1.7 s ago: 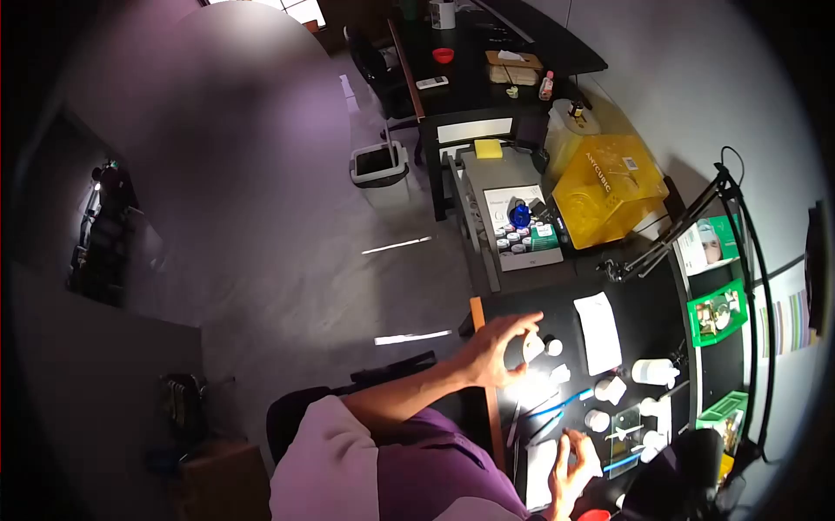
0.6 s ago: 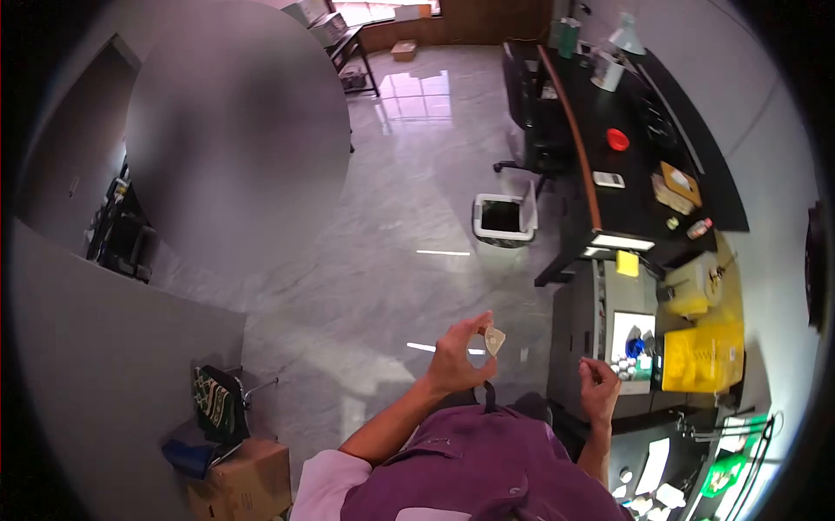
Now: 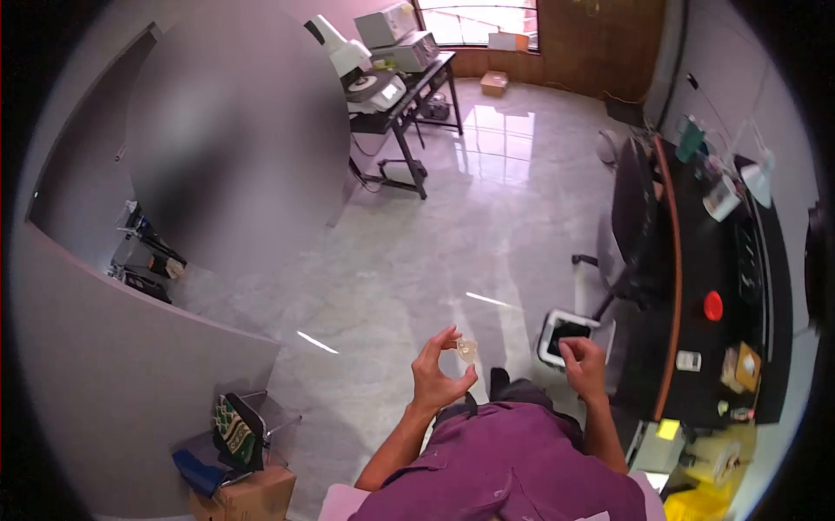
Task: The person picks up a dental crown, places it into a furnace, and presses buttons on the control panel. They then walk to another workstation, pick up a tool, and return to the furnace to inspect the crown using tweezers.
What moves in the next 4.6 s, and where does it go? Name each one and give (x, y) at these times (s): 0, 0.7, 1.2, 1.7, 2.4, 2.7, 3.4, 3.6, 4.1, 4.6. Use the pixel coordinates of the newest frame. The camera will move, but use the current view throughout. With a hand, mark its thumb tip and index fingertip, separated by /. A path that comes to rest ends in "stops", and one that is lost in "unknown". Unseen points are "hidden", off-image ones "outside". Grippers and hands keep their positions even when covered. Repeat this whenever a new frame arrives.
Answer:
beige firing tray with dental crown: (467, 349) (378, 121) (378, 96) (360, 93) stops
metal tweezers: hidden hidden hidden hidden hidden hidden hidden hidden (412, 78) (384, 62)
left hand: (470, 364)/(453, 324) (379, 124)/(366, 109) (383, 91)/(369, 85) (363, 89)/(349, 86) (362, 91)/(347, 90) (365, 90)/(349, 90) (367, 92)/(352, 92) (367, 90)/(352, 90) (357, 91)/(348, 94) (361, 117)/(357, 121)
right hand: (565, 346)/(564, 343) (461, 124)/(461, 127) (443, 75)/(443, 76) (416, 65)/(417, 67) (408, 62)/(408, 63) (406, 60)/(406, 61) (410, 77)/(408, 76) (410, 81)/(407, 80) (419, 75)/(419, 75) (389, 59)/(391, 60)

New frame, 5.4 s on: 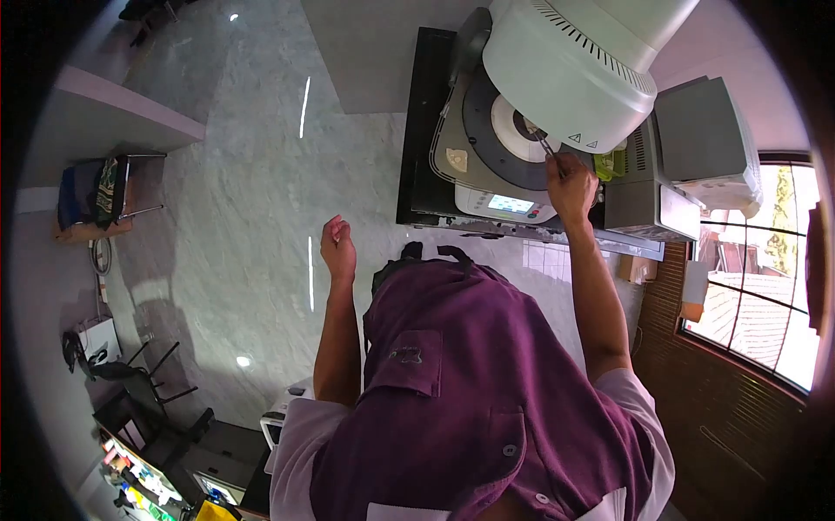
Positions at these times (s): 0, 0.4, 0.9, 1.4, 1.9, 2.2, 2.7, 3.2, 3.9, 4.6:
metal tweezers: (548, 148) (547, 148) (548, 147) (561, 163) (584, 208) (588, 214) (592, 214) (591, 214) (494, 190) (492, 189)
beige firing tray piece: (530, 126) (530, 126) (531, 127) (545, 138) (575, 179) (579, 188) stops
left hand: (346, 226)/(340, 217) (349, 224)/(344, 214) (352, 221)/(346, 212) (357, 218)/(350, 207) (368, 213)/(363, 203) (370, 213)/(366, 202) (368, 217)/(363, 206) (368, 216)/(363, 205) (363, 215)/(359, 205) (356, 214)/(352, 207)
right hand: (552, 159)/(556, 162) (551, 159)/(555, 159) (552, 156)/(555, 156) (565, 173)/(570, 174) (589, 219)/(592, 219) (592, 226)/(594, 225) (596, 223)/(597, 224) (595, 224)/(597, 225) (503, 200)/(506, 192) (496, 198)/(499, 192)

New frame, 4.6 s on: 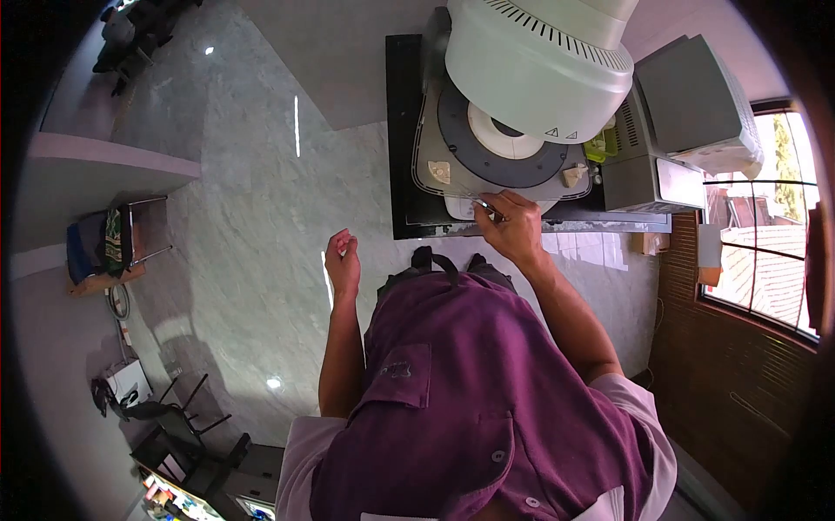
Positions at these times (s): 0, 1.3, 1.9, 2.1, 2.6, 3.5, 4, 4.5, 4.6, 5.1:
beige firing tray with dental crown: (440, 171) (509, 125) (509, 126) (507, 127) hidden hidden hidden hidden hidden hidden
metal tweezers: (475, 199) (533, 145) (534, 147) (535, 146) (446, 242) (370, 252) (374, 250) (376, 251) stops
left hand: (352, 238)/(347, 231) (347, 246)/(342, 238) (347, 246)/(348, 244) (347, 251)/(348, 254) (423, 265)/(429, 254) (385, 251)/(388, 260) (389, 249)/(392, 256) unknown
right hand: (480, 207)/(483, 200) (538, 154)/(542, 150) (538, 154)/(542, 147) (538, 153)/(544, 147) (472, 234)/(470, 233) (486, 253)/(496, 213) stops

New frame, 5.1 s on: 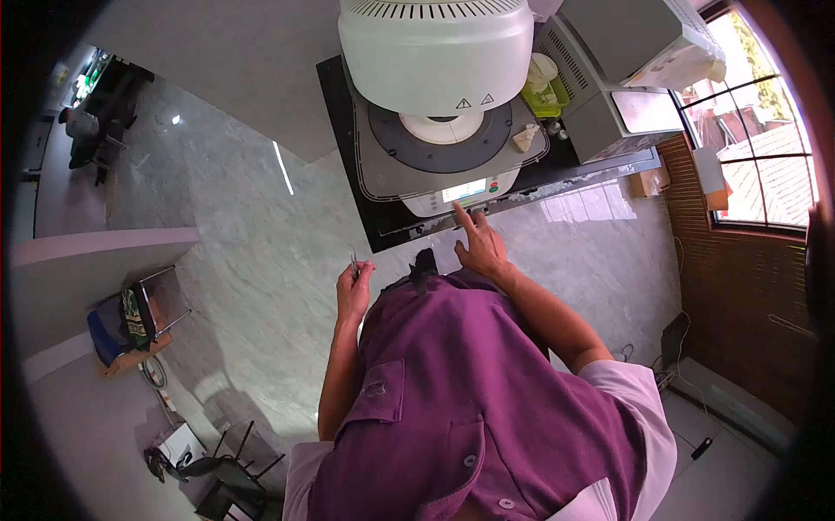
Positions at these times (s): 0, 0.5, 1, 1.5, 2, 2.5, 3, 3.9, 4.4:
right hand: (462, 245)/(460, 203) (461, 244)/(456, 202) (473, 238)/(476, 196) (466, 240)/(466, 197) (466, 237)/(467, 194) (475, 233)/(480, 189) (473, 235)/(478, 190) (479, 233)/(496, 190) (482, 237)/(500, 194)

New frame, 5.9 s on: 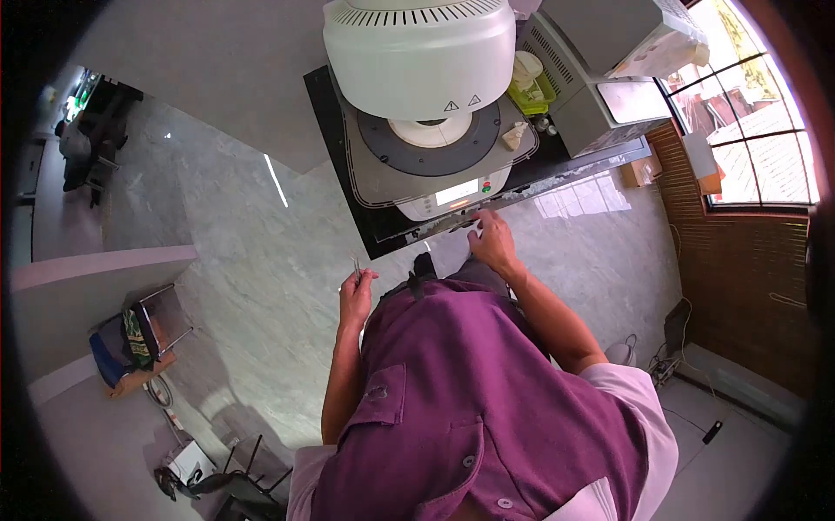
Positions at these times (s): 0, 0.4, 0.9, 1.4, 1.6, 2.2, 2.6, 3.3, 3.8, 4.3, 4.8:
metal tweezers: (357, 275) (362, 275) (422, 241) (435, 244) (429, 244) (417, 230) (421, 232) (424, 226) (432, 232) (411, 225) (410, 226)
left hand: (368, 270)/(376, 276) (363, 257)/(382, 256) (433, 264)/(425, 241) (402, 280)/(393, 279) (399, 282)/(390, 283) (367, 340)/(371, 348) (370, 320)/(374, 326) (375, 327)/(379, 331) (393, 347)/(399, 350) (416, 393)/(418, 392) (424, 398)/(422, 395)
right hand: (474, 233)/(478, 214) (421, 278)/(416, 265) (421, 271)/(415, 263) (437, 257)/(443, 264) (428, 256)/(433, 264) (417, 246)/(423, 260) (421, 250)/(429, 265) (418, 235)/(425, 255) (439, 251)/(449, 269) (416, 240)/(428, 257) (412, 234)/(420, 254)

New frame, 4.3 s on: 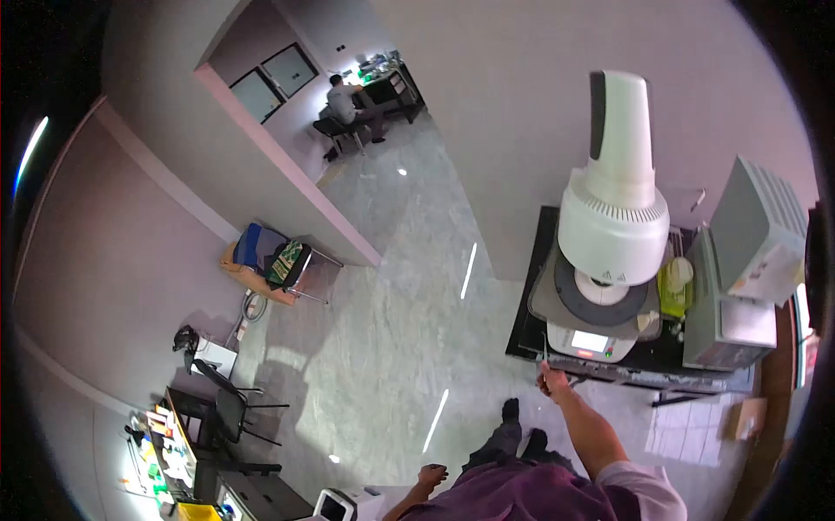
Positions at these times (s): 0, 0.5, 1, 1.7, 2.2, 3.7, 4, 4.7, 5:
left hand: (445, 467)/(446, 469) (444, 479)/(444, 477) (430, 451)/(431, 452) (438, 470)/(441, 472) (440, 458)/(445, 460) (451, 455)/(444, 457) (455, 443)/(450, 450) (449, 450)/(445, 455) (429, 437)/(425, 442)
right hand: (542, 361)/(541, 378) (543, 355)/(538, 372) (540, 356)/(534, 368) (525, 352)/(533, 360) (550, 392)/(562, 368) (579, 438)/(578, 441) (572, 439)/(574, 439) (565, 453)/(568, 450) (524, 417)/(527, 423)

